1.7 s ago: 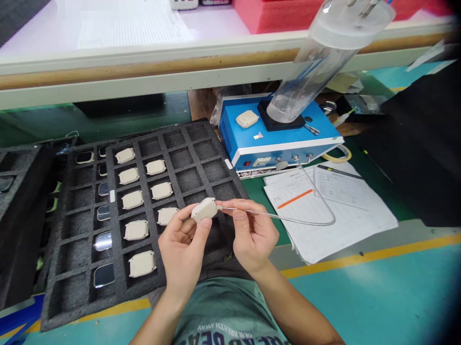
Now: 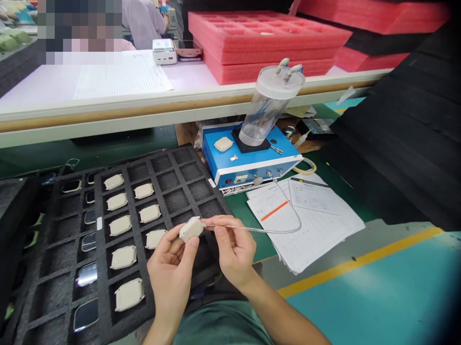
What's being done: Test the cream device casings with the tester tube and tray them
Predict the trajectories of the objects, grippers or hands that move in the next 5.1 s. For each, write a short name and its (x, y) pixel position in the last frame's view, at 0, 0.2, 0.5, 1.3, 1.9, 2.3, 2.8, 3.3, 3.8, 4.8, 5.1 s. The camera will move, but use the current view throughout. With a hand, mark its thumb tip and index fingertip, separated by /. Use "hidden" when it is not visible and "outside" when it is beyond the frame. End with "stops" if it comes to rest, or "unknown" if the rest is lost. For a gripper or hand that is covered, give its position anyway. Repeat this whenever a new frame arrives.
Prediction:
clear tester tube: (297, 230) (296, 230) (296, 228) (297, 229) (297, 229) (296, 237) (298, 241) (287, 242) (289, 243) (276, 240) (276, 240)
cream device casing: (191, 229) (191, 230) (191, 229) (191, 230) (191, 230) (188, 236) (142, 180) (138, 175) stops
cream device casing: (71, 185) (71, 185) (71, 185) (71, 185) (71, 185) (71, 185) (71, 185) (108, 206) (168, 241) (193, 235) (193, 235)
left hand: (199, 235)/(186, 225) (198, 235)/(186, 226) (199, 235)/(186, 226) (198, 236)/(186, 226) (198, 236)/(187, 227) (192, 243)/(185, 235) (138, 179)/(140, 174) (84, 190)/(76, 186) (163, 244)/(163, 230) (199, 240)/(194, 227) (200, 239)/(195, 227)
right hand: (218, 229)/(210, 223) (218, 228)/(209, 224) (218, 228)/(209, 223) (218, 227)/(210, 224) (217, 228)/(210, 223) (222, 232)/(215, 229) (215, 233)/(211, 230) (211, 237)/(210, 234) (216, 236)/(210, 230) (211, 240)/(202, 239) (212, 240)/(203, 239)

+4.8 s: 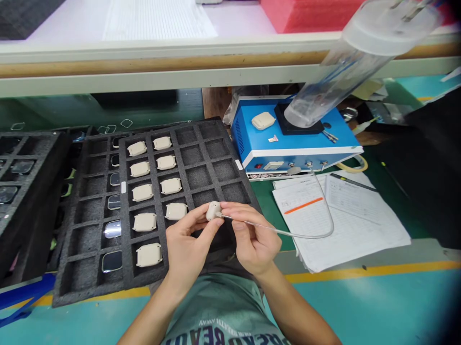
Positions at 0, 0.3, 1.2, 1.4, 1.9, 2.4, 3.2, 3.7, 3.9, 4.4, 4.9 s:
clear tester tube: (323, 236) (323, 236) (327, 234) (329, 233) (335, 230) (334, 224) (339, 225) (341, 226) (339, 232) (352, 253) (351, 256)
cream device casing: (214, 212) (214, 211) (214, 211) (213, 211) (212, 208) (208, 206) (210, 205) (210, 206) (209, 209) (219, 240) (216, 237)
left hand: (221, 218)/(216, 204) (221, 217)/(217, 205) (221, 218)/(217, 205) (221, 217)/(216, 204) (220, 215)/(212, 203) (219, 213)/(208, 201) (223, 213)/(210, 200) (222, 213)/(210, 201) (221, 213)/(211, 201) (215, 242)/(225, 241) (93, 277)/(100, 269)
right hand: (236, 221)/(228, 218) (236, 221)/(228, 218) (235, 220)/(228, 217) (234, 220)/(227, 217) (234, 217)/(226, 215) (236, 215)/(228, 213) (239, 214)/(229, 212) (240, 214)/(230, 210) (241, 216)/(232, 215) (262, 208)/(255, 205) (253, 210)/(247, 208)

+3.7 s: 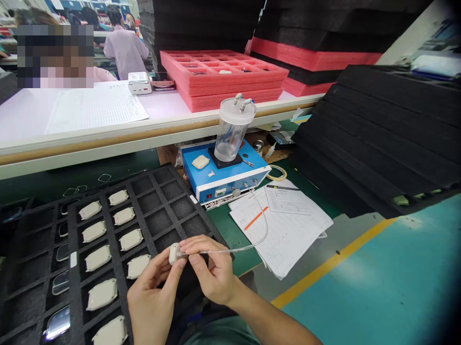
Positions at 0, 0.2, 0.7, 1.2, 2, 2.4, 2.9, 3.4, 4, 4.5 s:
clear tester tube: (261, 241) (261, 247) (275, 261) (272, 264) (261, 260) (262, 255) (258, 254) (259, 253) (260, 252) (263, 247)
cream device casing: (176, 254) (175, 258) (193, 290) (189, 286) stops
cream device casing: outside outside outside outside (177, 262) (165, 265) (173, 262) stops
left hand: (183, 259)/(173, 249) (182, 259)/(175, 249) (185, 293)/(196, 289) outside (178, 273)/(177, 264) (172, 267)/(160, 251) (176, 267)/(167, 257) stops
right hand: (192, 256)/(183, 256) (195, 258)/(186, 259) (213, 243)/(208, 241) (206, 248)/(203, 246) (197, 263)/(188, 265) (199, 260)/(190, 260) (197, 260)/(188, 260) stops

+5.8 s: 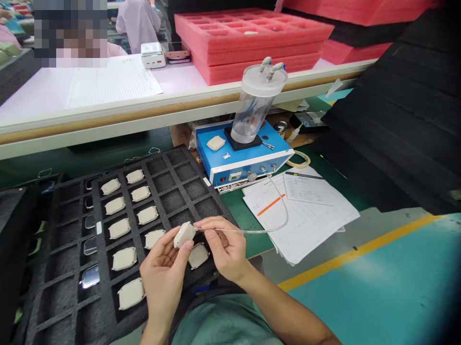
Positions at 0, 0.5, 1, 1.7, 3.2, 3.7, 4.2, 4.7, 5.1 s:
clear tester tube: (282, 226) (280, 229) (282, 228) (289, 238) (280, 238) (278, 237) (279, 236) (281, 232) (283, 231)
cream device casing: (184, 235) (184, 236) (184, 236) (188, 230) (184, 224) stops
cream device casing: (90, 277) (90, 277) (90, 277) (90, 277) (193, 233) stops
left hand: (192, 240)/(180, 228) (193, 241)/(182, 230) (192, 240)/(181, 230) (187, 231)/(191, 225) (195, 241)/(192, 231) stops
right hand: (208, 231)/(199, 231) (209, 233)/(200, 232) (208, 233)/(200, 232) (220, 230)/(213, 228) (210, 236)/(201, 236) (211, 236)/(203, 234) (211, 235)/(203, 233) (212, 233)/(203, 232) (211, 231)/(202, 231)

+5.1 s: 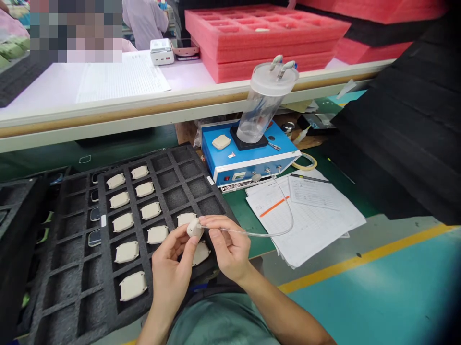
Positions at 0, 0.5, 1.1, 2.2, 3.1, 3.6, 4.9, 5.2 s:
clear tester tube: (287, 232) (286, 232) (272, 228) (272, 217) (268, 240) (267, 238) (276, 258) (274, 256)
cream device casing: (195, 228) (195, 228) (187, 236) (165, 225) (157, 221) (166, 224) (176, 237) (178, 242)
left hand: (198, 235)/(195, 225) (198, 236)/(195, 225) (185, 236)/(188, 227) (180, 223)/(181, 220) (186, 219)/(181, 213) (193, 221)/(184, 216) (176, 226)/(182, 225) (181, 236)/(185, 236)
right hand: (213, 229)/(204, 228) (212, 229)/(203, 230) (202, 228)/(196, 218) (217, 209)/(214, 215) (192, 224)/(187, 228) (201, 222)/(199, 227) (187, 240)/(185, 243) (184, 250)/(189, 232)

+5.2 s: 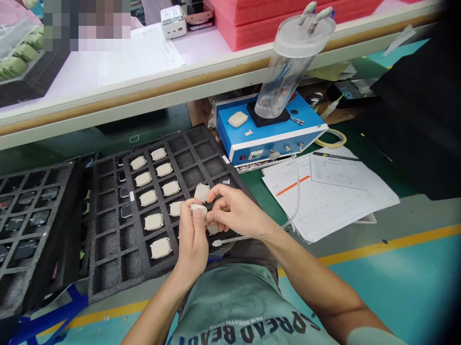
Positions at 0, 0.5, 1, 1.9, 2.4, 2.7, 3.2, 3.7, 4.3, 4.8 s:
clear tester tube: (290, 222) (331, 259) (325, 220) (279, 197) (279, 198) (280, 197) (284, 191) (289, 190) (290, 191) (288, 194)
cream device casing: (198, 210) (186, 210) (197, 202) stops
left hand: (201, 204)/(203, 207) (199, 206)/(193, 207) (199, 206)/(190, 192) (202, 207)/(196, 196) stops
right hand: (203, 217)/(206, 203) (291, 233)/(280, 257) (305, 237)/(272, 256) (218, 201)/(213, 199) stops

